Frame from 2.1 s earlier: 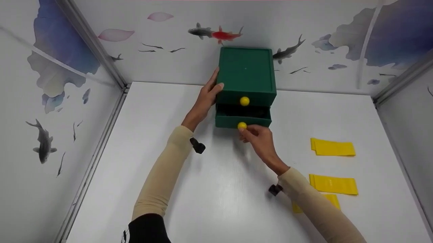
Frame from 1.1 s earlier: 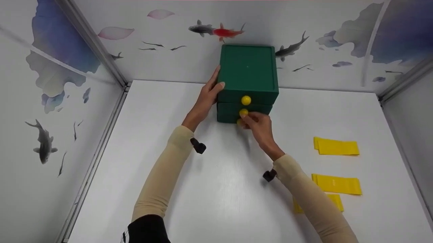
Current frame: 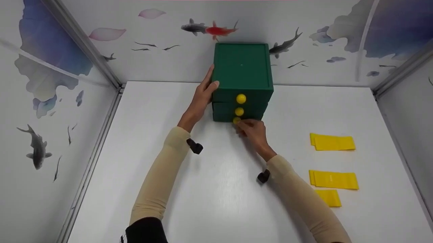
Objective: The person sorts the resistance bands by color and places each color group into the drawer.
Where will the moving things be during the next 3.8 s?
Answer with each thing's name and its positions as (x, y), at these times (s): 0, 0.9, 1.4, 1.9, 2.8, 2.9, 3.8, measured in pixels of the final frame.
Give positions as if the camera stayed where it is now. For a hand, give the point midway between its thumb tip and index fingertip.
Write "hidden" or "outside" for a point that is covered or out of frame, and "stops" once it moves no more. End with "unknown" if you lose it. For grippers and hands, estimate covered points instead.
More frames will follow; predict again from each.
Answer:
green drawer with yellow knob: (237, 118) (237, 122) (238, 129) (239, 135) (236, 140) stops
right hand: (240, 123) (239, 130) (240, 144) (240, 156) (238, 166) (238, 166) (247, 170)

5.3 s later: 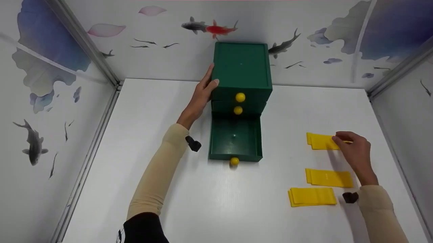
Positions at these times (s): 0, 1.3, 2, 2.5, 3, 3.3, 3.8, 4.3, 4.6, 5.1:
yellow resistance band: (327, 141) (325, 142) (324, 143) (322, 141) (318, 137) (316, 135) (301, 132) (283, 126) (266, 125) (236, 130)
right hand: (336, 135) (340, 143) (342, 143) (336, 139) (334, 135) (329, 133) (314, 130) (296, 124) (276, 122) (245, 126)

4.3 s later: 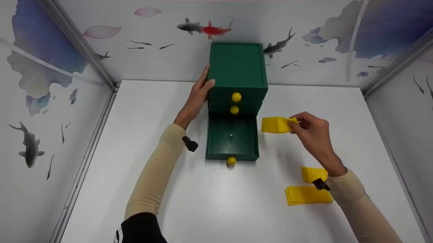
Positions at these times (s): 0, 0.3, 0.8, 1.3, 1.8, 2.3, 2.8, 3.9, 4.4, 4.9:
yellow resistance band: (279, 125) (262, 124) (232, 129) (227, 128) (228, 128) (231, 127) stops
right hand: (291, 122) (272, 121) (241, 125) (236, 124) (242, 124) (244, 123) (256, 119) (305, 146) (327, 158) (341, 165)

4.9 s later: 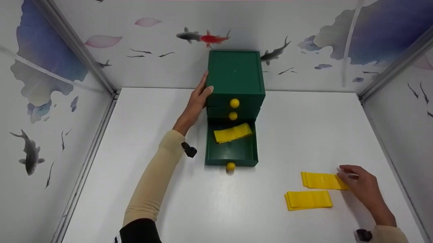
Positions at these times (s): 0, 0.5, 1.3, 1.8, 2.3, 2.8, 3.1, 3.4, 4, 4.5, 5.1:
yellow resistance band: (324, 181) (325, 180) (322, 175) (317, 161) (305, 145) (294, 137) (281, 133) (271, 130) (242, 136) (224, 144) (229, 141)
right hand: (340, 170) (342, 175) (338, 169) (334, 157) (321, 144) (306, 135) (294, 129) (282, 126) (253, 132) (233, 138) (239, 133)

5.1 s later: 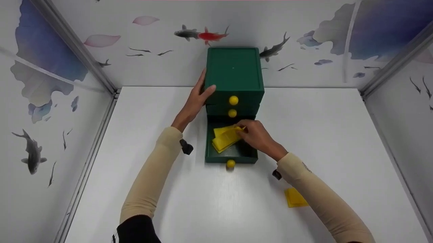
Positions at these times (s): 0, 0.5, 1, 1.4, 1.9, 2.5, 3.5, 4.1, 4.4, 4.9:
yellow resistance band: (296, 198) (296, 198) (296, 198) (296, 198) (296, 198) (296, 198) (296, 198) (302, 198) (302, 191) (289, 176)
right hand: (238, 131) (240, 129) (244, 125) (260, 129) (283, 142) (307, 158) (323, 186) (323, 191) (321, 182) (311, 161)

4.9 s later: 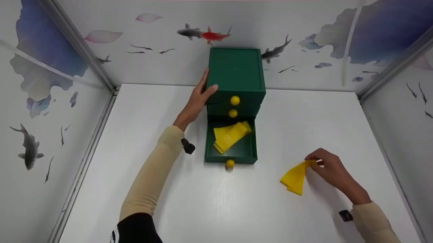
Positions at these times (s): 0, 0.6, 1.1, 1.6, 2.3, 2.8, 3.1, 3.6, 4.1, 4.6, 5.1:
yellow resistance band: (296, 175) (288, 148) (280, 134) (257, 134) (236, 141) (233, 136) (234, 136) (236, 134) stops
right hand: (309, 163) (302, 146) (294, 133) (270, 131) (246, 138) (243, 128) (243, 126) (248, 124) (257, 132) (263, 149) (260, 154)

